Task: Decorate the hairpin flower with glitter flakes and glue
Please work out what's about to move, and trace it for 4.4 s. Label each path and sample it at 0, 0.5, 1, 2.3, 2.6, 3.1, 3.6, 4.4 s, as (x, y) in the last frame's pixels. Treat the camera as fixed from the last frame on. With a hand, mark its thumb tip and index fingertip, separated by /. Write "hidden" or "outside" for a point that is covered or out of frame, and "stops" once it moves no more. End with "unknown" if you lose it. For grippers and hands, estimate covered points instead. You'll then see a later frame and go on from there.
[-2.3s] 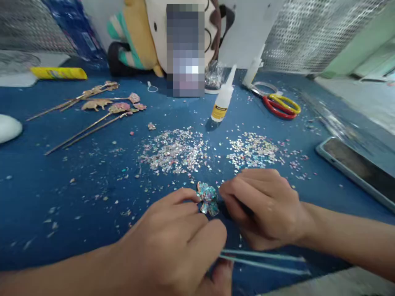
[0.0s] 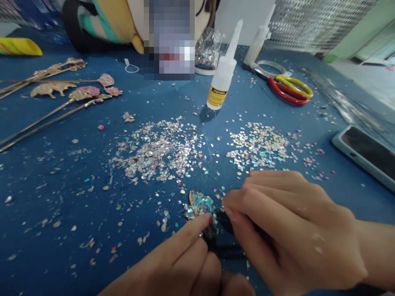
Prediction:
right hand: (236, 210)/(239, 231) (235, 213)/(237, 234) (232, 211)/(236, 232) (232, 213)/(231, 231) (235, 212)/(232, 230) (247, 206)/(238, 225) (249, 151)/(243, 156) (247, 153)/(225, 162)

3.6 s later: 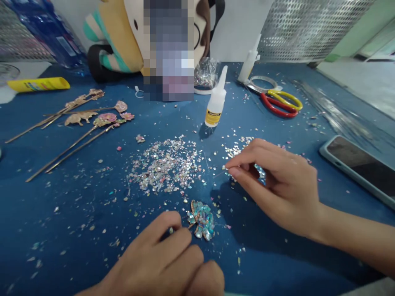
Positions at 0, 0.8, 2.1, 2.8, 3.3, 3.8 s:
mint green tweezers: hidden (177, 152) hidden (216, 201) (212, 210) (220, 193)
left hand: (204, 263)/(196, 282) (184, 171)/(168, 192) (179, 189)/(161, 211) (192, 209)/(190, 210) (190, 214)/(187, 227) (181, 210)/(186, 217)
right hand: (234, 168)/(229, 173) (234, 168)/(218, 177) (276, 155)/(255, 177) (222, 206)/(217, 186) (217, 217)/(215, 197) (227, 199)/(224, 187)

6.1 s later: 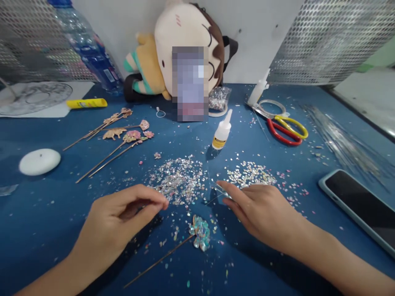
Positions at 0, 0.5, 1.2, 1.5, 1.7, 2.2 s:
mint green tweezers: (223, 192) (222, 203) (222, 213) (227, 216) stops
left hand: (157, 202)/(163, 206) (167, 202)/(165, 193) (148, 193)/(144, 192) (139, 189)/(136, 187) (137, 181)/(132, 178) (128, 161)/(129, 158)
right hand: (229, 200)/(220, 185) (226, 211)/(216, 195) (228, 208)/(221, 200) (235, 203)/(227, 200) (247, 218)/(232, 213) (289, 223)/(295, 234)

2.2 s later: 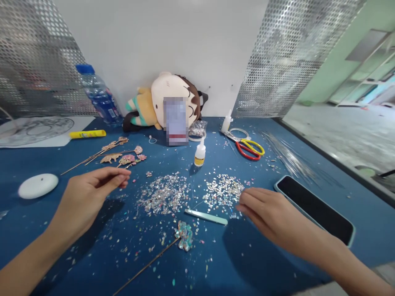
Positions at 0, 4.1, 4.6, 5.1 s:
right hand: (239, 206)/(247, 216) (262, 152)/(266, 153) (260, 149)/(263, 151) (218, 156)/(223, 162)

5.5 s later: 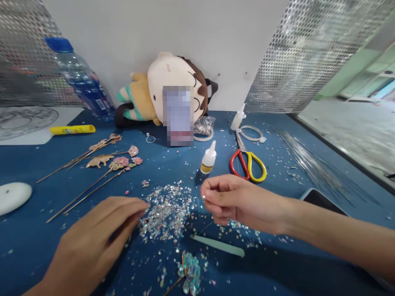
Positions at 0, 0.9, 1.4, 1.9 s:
left hand: (136, 217)/(147, 209) (140, 235)/(151, 226) (141, 249)/(151, 235) (143, 233)/(150, 243)
right hand: (200, 197)/(213, 204) (144, 228)/(153, 234) (156, 230)/(161, 241) (156, 233)/(157, 241)

